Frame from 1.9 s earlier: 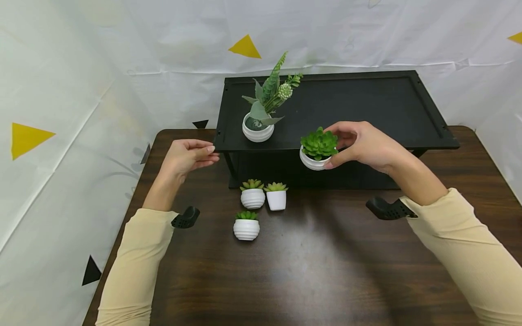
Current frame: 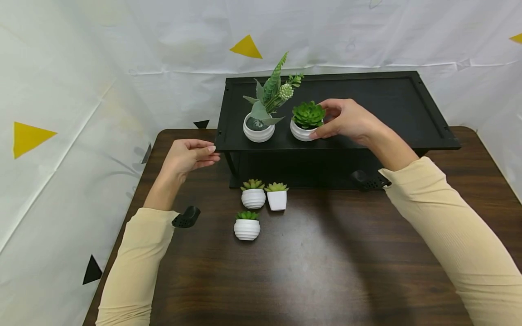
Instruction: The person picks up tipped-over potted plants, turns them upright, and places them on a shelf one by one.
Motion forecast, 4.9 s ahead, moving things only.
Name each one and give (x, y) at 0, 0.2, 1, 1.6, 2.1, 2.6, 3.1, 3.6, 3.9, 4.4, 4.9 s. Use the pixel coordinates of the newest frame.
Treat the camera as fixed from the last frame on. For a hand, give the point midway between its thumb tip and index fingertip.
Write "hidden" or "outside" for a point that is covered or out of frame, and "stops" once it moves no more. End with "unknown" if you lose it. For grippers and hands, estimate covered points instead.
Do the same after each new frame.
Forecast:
right hand: (311, 126) (309, 125) (308, 126) (316, 129) (318, 134) (320, 138) (321, 147) (316, 163) (309, 173) (299, 186) (293, 195)

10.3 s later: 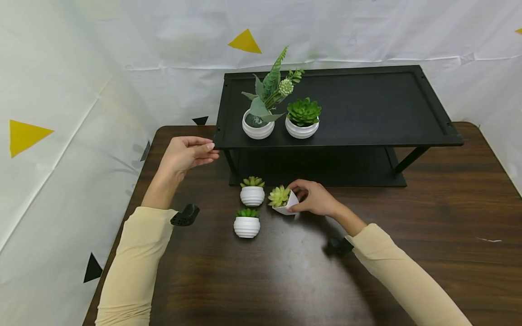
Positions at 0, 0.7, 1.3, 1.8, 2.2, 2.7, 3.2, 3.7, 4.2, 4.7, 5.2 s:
yellow-green succulent in square white pot: (284, 200) (287, 203) (292, 204) (291, 204) (292, 205) (293, 206) (300, 206) (308, 204) (315, 196) (323, 185) (331, 172)
right hand: (288, 198) (295, 202) (298, 206) (299, 206) (299, 206) (300, 207) (307, 208) (315, 205) (324, 199) (330, 189) (337, 175)

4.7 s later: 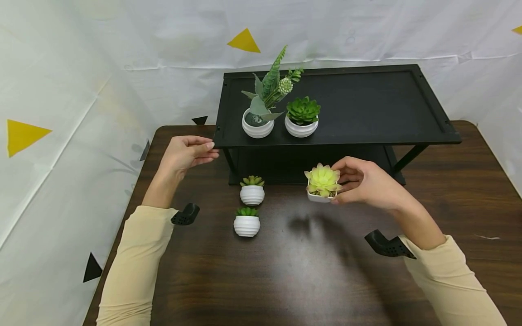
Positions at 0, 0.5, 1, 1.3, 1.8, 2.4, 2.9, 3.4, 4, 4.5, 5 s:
yellow-green succulent in square white pot: (322, 184) (330, 170) (337, 153) (341, 142) (345, 128) (346, 120) (343, 116) stops
right hand: (329, 187) (337, 174) (343, 157) (348, 146) (353, 131) (353, 122) (349, 118) (352, 116) (351, 117) (358, 118) (364, 125)

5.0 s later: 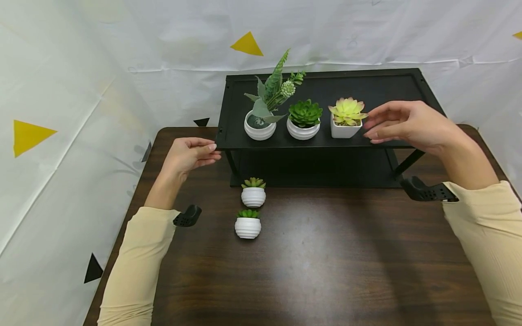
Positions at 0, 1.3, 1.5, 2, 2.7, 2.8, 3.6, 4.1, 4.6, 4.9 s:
right hand: (366, 128) (353, 153) (352, 155) (339, 167) (316, 186) (313, 189) (288, 206) (274, 214) (265, 220) (261, 222)

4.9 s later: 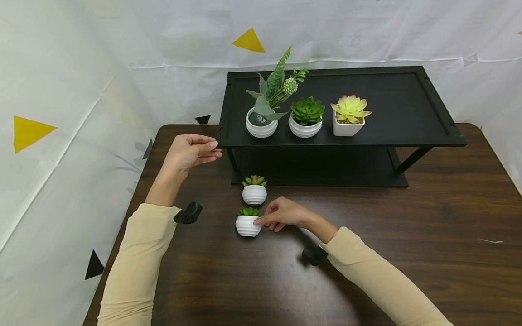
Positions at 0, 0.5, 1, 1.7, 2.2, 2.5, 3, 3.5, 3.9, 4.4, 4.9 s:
green succulent in round ribbed white pot: (249, 223) (248, 223) (246, 223) (246, 224) (252, 224) (261, 221) (265, 221) stops
right hand: (262, 220) (259, 222) (255, 224) (256, 224) (260, 223) (268, 220) (271, 219) (276, 218) (275, 218) stops

